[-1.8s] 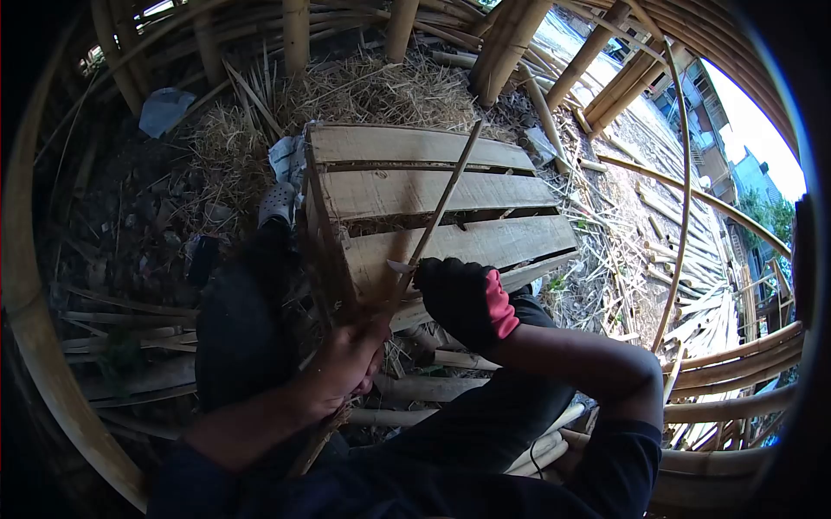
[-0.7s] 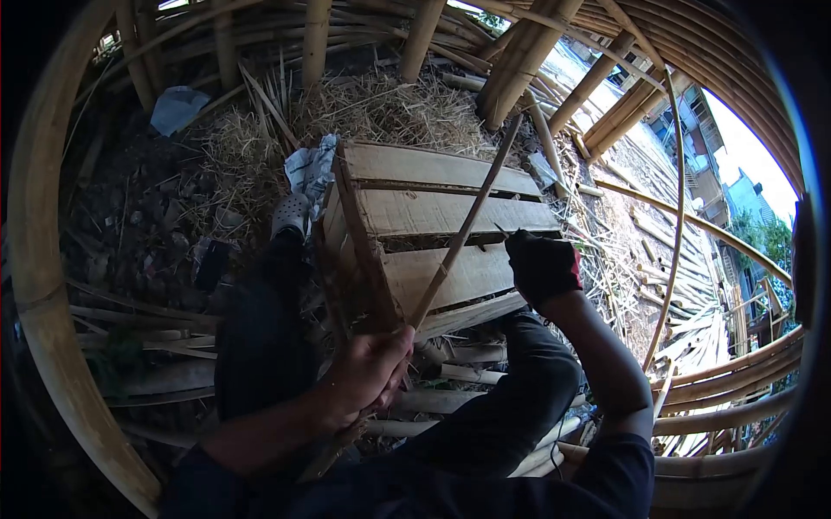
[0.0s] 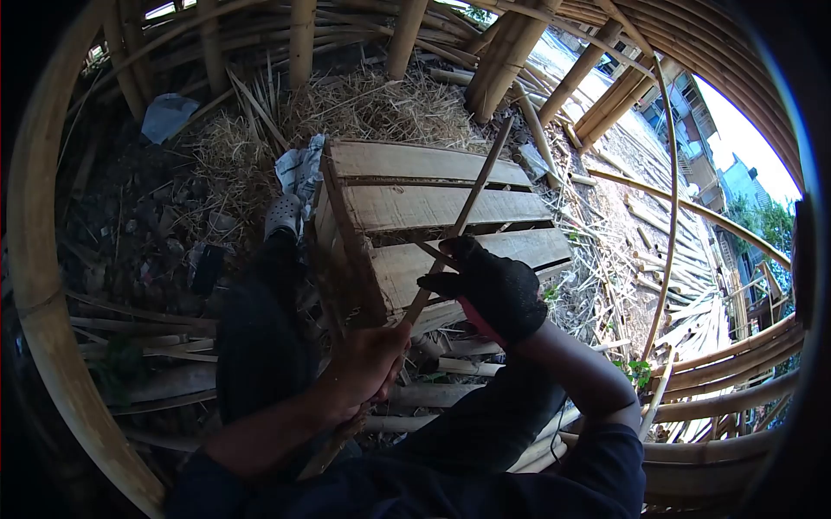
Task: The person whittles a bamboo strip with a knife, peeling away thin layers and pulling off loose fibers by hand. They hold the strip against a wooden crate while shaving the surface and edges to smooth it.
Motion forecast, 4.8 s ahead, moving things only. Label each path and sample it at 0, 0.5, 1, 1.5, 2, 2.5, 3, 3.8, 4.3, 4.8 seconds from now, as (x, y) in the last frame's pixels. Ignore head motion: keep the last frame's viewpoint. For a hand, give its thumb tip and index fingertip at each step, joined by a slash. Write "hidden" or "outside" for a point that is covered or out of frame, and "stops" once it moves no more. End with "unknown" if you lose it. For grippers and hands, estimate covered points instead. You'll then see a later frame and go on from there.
long thin bamboo strip: (426, 291) (425, 289) (422, 292) (430, 280) (424, 275) (412, 288) (385, 276) (426, 269) (438, 257) (425, 253)
small knife: (440, 256) (443, 241) (428, 252) (480, 224) (414, 283) (411, 269) (397, 253) (420, 288) (424, 270) (439, 246)
left hand: (403, 325)/(404, 354) (403, 328)/(402, 354) (403, 329)/(402, 356) (404, 330)/(404, 353) (402, 331)/(401, 355) (394, 332)/(394, 361) (373, 303)/(380, 330) (404, 317)/(401, 348) (414, 320)/(410, 345) (404, 315)/(396, 344)
right hand: (440, 277)/(448, 247) (432, 262)/(429, 259) (426, 269)/(431, 268) (466, 247)/(461, 249) (435, 298)/(444, 297) (430, 275)/(438, 275) (414, 252)/(416, 253) (430, 298)/(426, 288) (432, 287)/(430, 301) (444, 262)/(437, 273)

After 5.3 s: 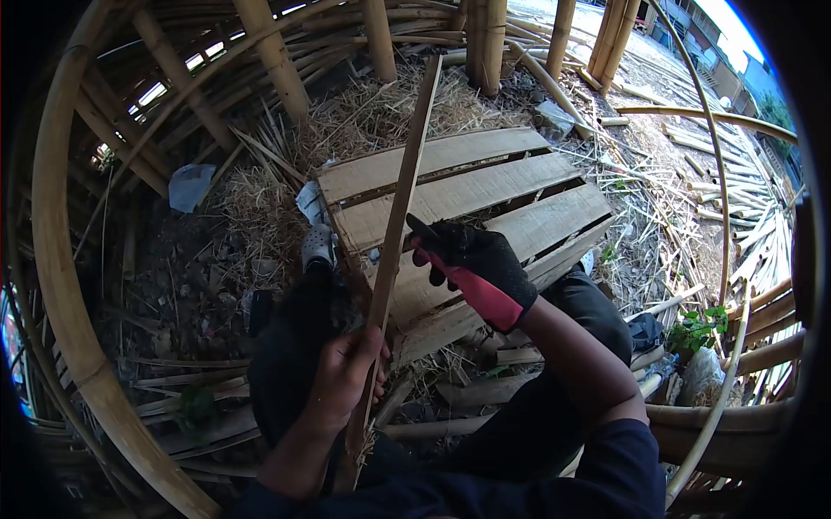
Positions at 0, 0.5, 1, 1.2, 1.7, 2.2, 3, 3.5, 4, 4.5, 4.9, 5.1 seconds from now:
long thin bamboo strip: (388, 266) (392, 267) (354, 274) (354, 286) (354, 287) (378, 286) (376, 290) (370, 288) (389, 284) (401, 301) (417, 300) (405, 291)
small knife: (421, 228) (416, 246) (382, 248) (375, 248) (359, 243) (369, 245) (386, 250) (386, 222) (423, 188) (454, 162) hidden hidden
left hand: (377, 330)/(383, 357) (374, 326)/(386, 360) (344, 297)/(352, 331) (347, 302)/(356, 331) (350, 295)/(361, 323) (365, 323)/(376, 356) (365, 314)/(375, 345) (361, 319)/(372, 351) (373, 331)/(385, 364) (384, 334)/(394, 369) (395, 342)/(404, 377) (385, 335)/(392, 368)
right hand: (428, 255)/(414, 244) (431, 251)/(424, 240) (413, 262)/(404, 258) (408, 254)/(405, 252) (390, 248)/(389, 246) (517, 85)/(528, 90) (408, 252)/(401, 245) (409, 228)/(410, 224) (512, 89)/(518, 90) (469, 170)/(470, 170) (531, 112)/(539, 114) (504, 123)/(506, 125)

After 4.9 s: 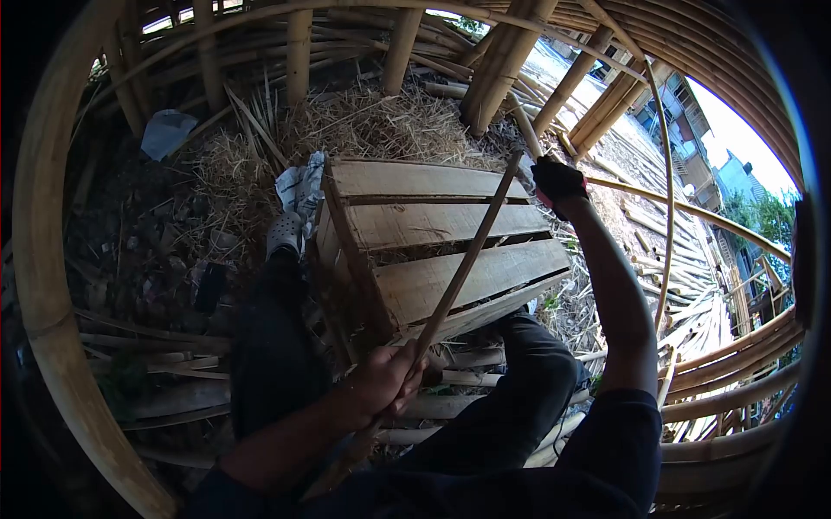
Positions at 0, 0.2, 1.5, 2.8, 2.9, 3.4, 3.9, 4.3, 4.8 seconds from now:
long thin bamboo strip: (444, 305) (436, 296) (438, 289) (418, 293) (412, 292) (416, 286) (409, 276) (407, 274) (417, 284)
small knife: hidden hidden hidden (472, 167) (442, 200) (476, 151) (420, 225) (408, 240) (433, 236)
left hand: (416, 340)/(421, 373) (408, 332)/(411, 363) (404, 328)/(408, 365) (395, 336)/(395, 360) (392, 332)/(393, 356) (392, 330)/(392, 355) (385, 318)/(385, 350) (384, 320)/(384, 352) (392, 321)/(394, 353)
right hand: (538, 171)/(543, 174) (521, 175)/(519, 177) (514, 142)/(517, 178) (462, 174)/(471, 190) (453, 188)/(463, 202) (477, 148)/(491, 190) (424, 228)/(441, 249) (416, 242)/(438, 266) (444, 248)/(453, 267)

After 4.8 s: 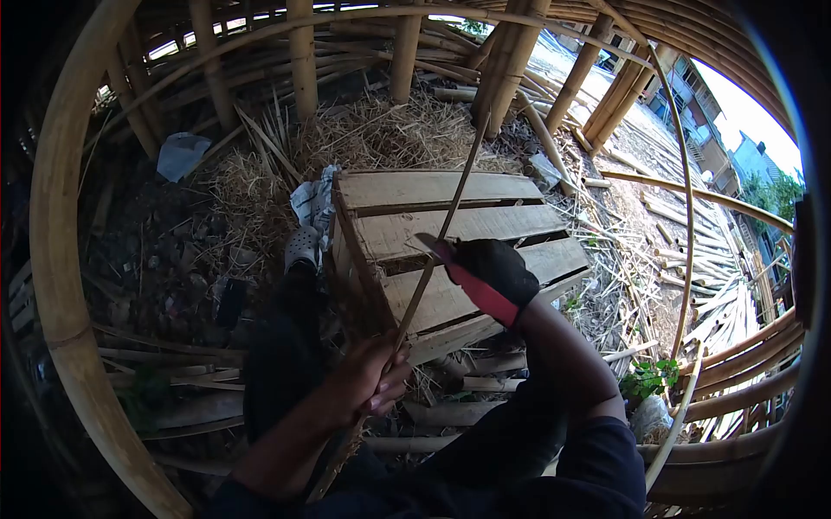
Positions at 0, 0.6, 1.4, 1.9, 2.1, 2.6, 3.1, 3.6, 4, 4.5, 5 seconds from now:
long thin bamboo strip: (418, 293) (427, 302) (447, 287) (456, 315) (482, 291) (470, 294) (448, 304) (446, 306) (450, 308) (447, 312) (443, 315)
small knife: (434, 244) (428, 286) hidden hidden hidden (550, 191) (471, 248) (457, 260) (478, 246) (465, 267) (452, 283)
left hand: (394, 331)/(397, 362) (405, 339)/(408, 364) (419, 346)/(423, 366) (424, 350)/(430, 375) (435, 358)/(438, 388) (419, 361)/(422, 390) (408, 358)/(411, 385) (409, 362)/(409, 393) stops
right hand: (445, 255)/(458, 274) (443, 301)/(447, 305) (449, 331)/(452, 334) (465, 310)/(471, 294) (493, 279)/(508, 262) (551, 212)/(544, 209) (485, 260)/(485, 264) (467, 270)/(463, 269) (483, 254)/(486, 267) (476, 277)/(475, 290) (460, 297)/(460, 294)

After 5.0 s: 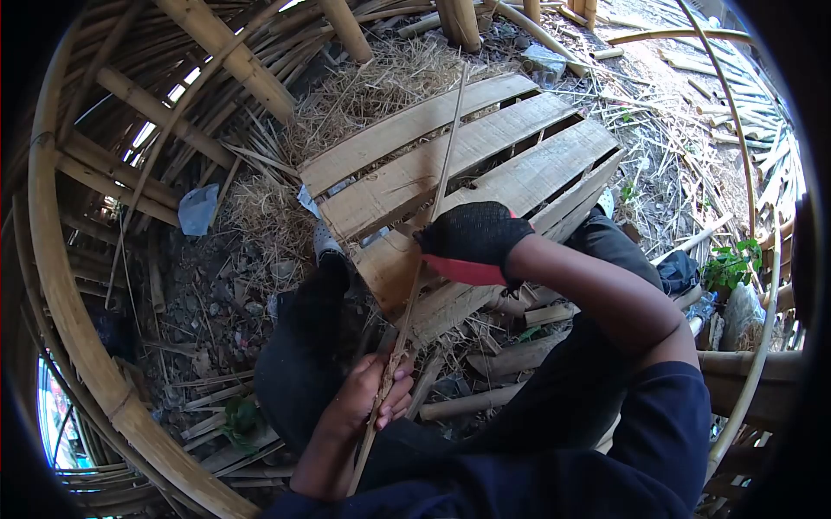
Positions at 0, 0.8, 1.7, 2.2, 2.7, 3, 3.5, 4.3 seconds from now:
long thin bamboo strip: (417, 275) (418, 284) (423, 282) (423, 288) (421, 291) (428, 285) (429, 276) (445, 247)
small knife: (417, 235) (413, 245) (420, 261) (412, 276) (412, 275) (417, 278) (407, 290) (450, 143)
left hand: (390, 345)/(400, 377) (394, 344)/(404, 377) (394, 344)/(405, 373) (397, 341)/(408, 373) (398, 340)/(410, 372) (399, 340)/(410, 372) (401, 342)/(412, 371) (402, 341)/(419, 373)
right hand: (426, 249)/(438, 242) (426, 255)/(439, 257) (435, 283)/(437, 276) (440, 295)/(444, 284) (440, 310)/(442, 297) (448, 301)/(440, 293) (429, 321)/(431, 310) (455, 174)/(451, 177)

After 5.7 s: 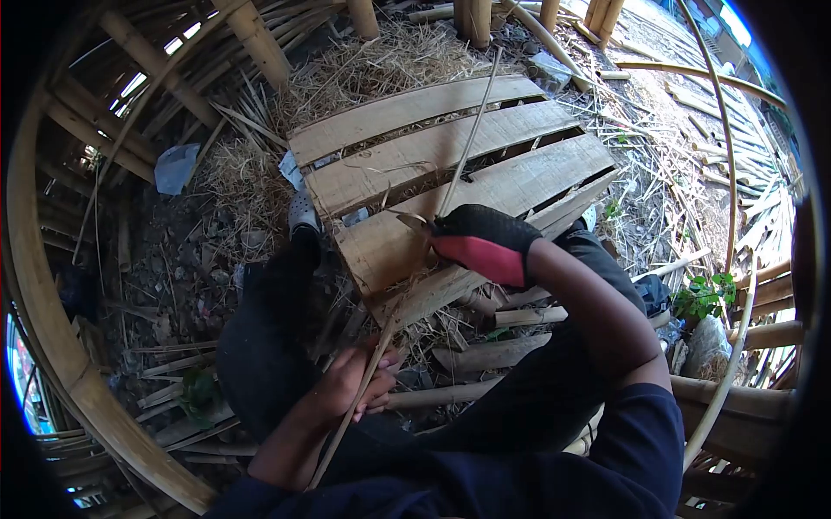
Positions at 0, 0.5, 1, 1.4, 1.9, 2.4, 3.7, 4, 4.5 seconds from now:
long thin bamboo strip: (423, 259) (417, 265) (418, 264) (427, 261) (406, 260) (409, 259) (464, 244) (453, 244) (422, 220)
small knife: (421, 224) (413, 225) (416, 225) (438, 197) (431, 212) (414, 235) (443, 295) (434, 293) (389, 225)
left hand: (372, 336)/(382, 368) (378, 338)/(386, 366) (379, 333)/(387, 363) (378, 335)/(387, 367) (371, 340)/(375, 364) (373, 336)/(380, 362) (378, 357)/(384, 398) (381, 361)/(379, 398) (351, 319)/(379, 326)
right hand: (429, 235)/(447, 235) (423, 254)/(437, 250) (427, 253)/(431, 248) (458, 210)/(464, 219) (455, 214)/(473, 239) (443, 280)/(432, 268) (431, 267)/(465, 302) (432, 278)/(453, 299) (428, 258)/(382, 227)

